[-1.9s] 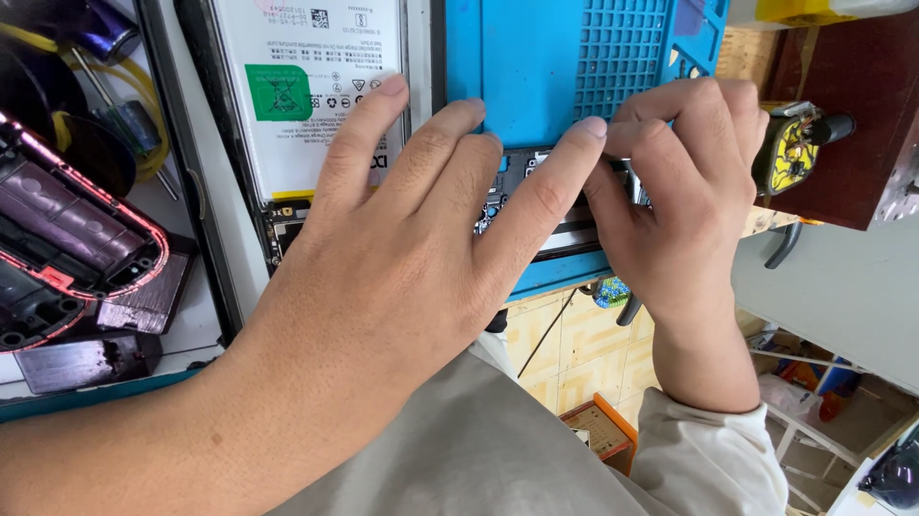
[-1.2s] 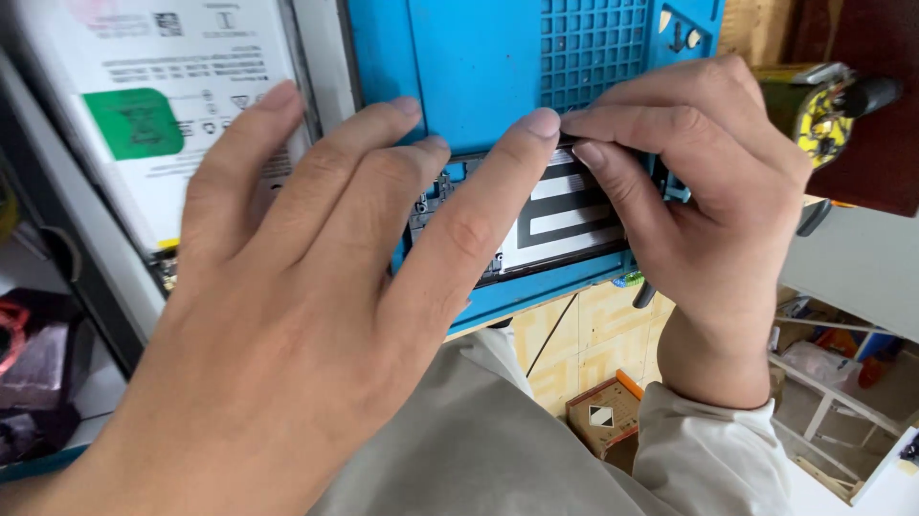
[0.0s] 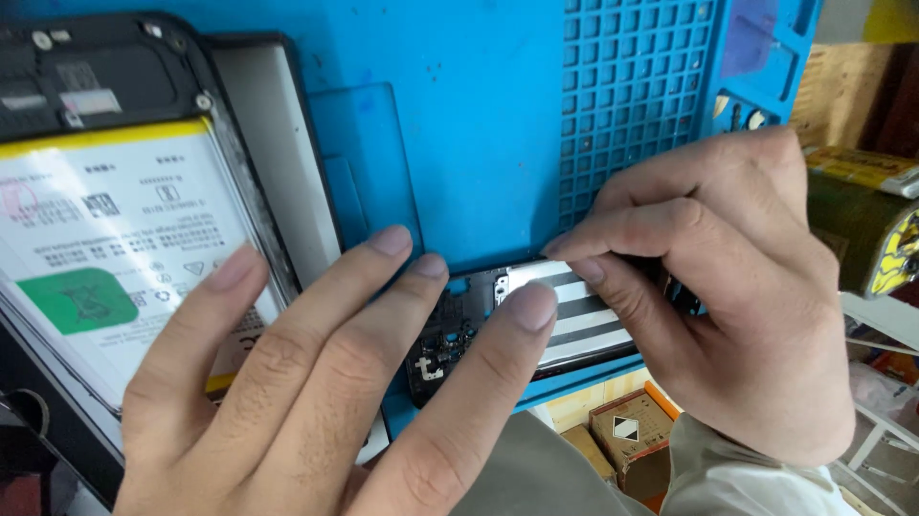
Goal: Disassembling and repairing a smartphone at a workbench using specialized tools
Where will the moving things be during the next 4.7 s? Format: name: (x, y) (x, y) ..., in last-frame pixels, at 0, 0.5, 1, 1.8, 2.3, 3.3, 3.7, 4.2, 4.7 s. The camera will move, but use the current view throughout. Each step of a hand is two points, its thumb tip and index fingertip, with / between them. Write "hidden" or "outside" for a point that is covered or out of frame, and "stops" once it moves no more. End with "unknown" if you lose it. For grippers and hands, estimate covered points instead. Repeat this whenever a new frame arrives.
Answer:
left hand: (502, 256)/(584, 159) (505, 266)/(569, 164) (507, 347)/(556, 245) (479, 362)/(528, 269) (459, 404)/(524, 273) unknown
right hand: (567, 243)/(564, 251) (569, 267)/(582, 259) (597, 284)/(591, 262) (548, 270)/(583, 244) (563, 305)/(575, 303) outside outside outside outside

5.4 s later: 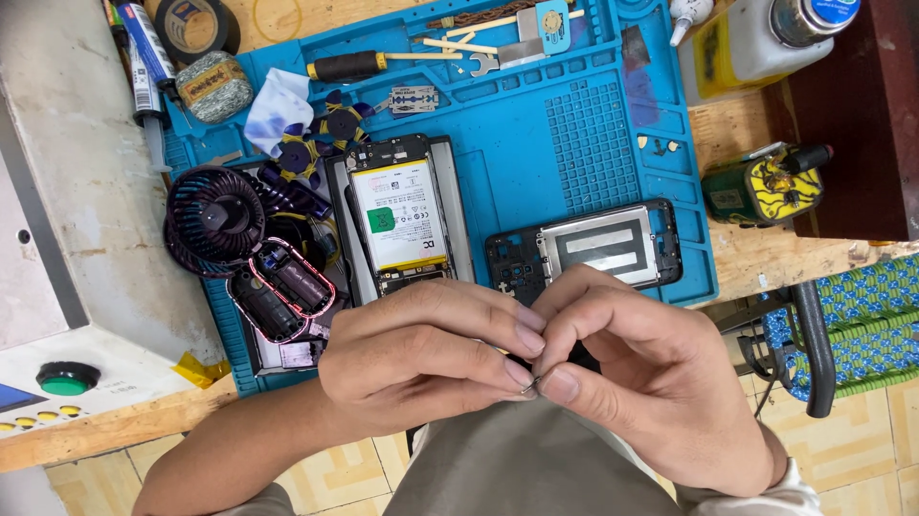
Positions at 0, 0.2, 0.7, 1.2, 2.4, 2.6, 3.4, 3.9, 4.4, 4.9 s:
blue-labelled black glue syringe: (148, 44) (148, 44) (148, 44) (148, 44) (148, 44) (171, 45) outside (769, 380) (731, 383) (729, 407)
tiny dark phone part: (530, 384) (527, 381) (580, 332) hidden hidden hidden (494, 288) (507, 426) (500, 412) (500, 409)
left hand: (521, 396)/(518, 369) (514, 386)/(515, 361) (526, 453)/(526, 430) (496, 352)/(495, 332) (509, 265)/(508, 240) (511, 261)/(460, 267) (485, 313)/(501, 271) (507, 434)/(517, 403) (490, 426)/(508, 385) (493, 426)/(504, 388)
right hand: (546, 376)/(541, 368) (548, 372)/(540, 365) (595, 329)/(593, 328) (540, 299)/(539, 301) outside (109, 29)/outside outside (771, 448)/(717, 376) (706, 445)/(675, 375) (703, 467)/(675, 394)

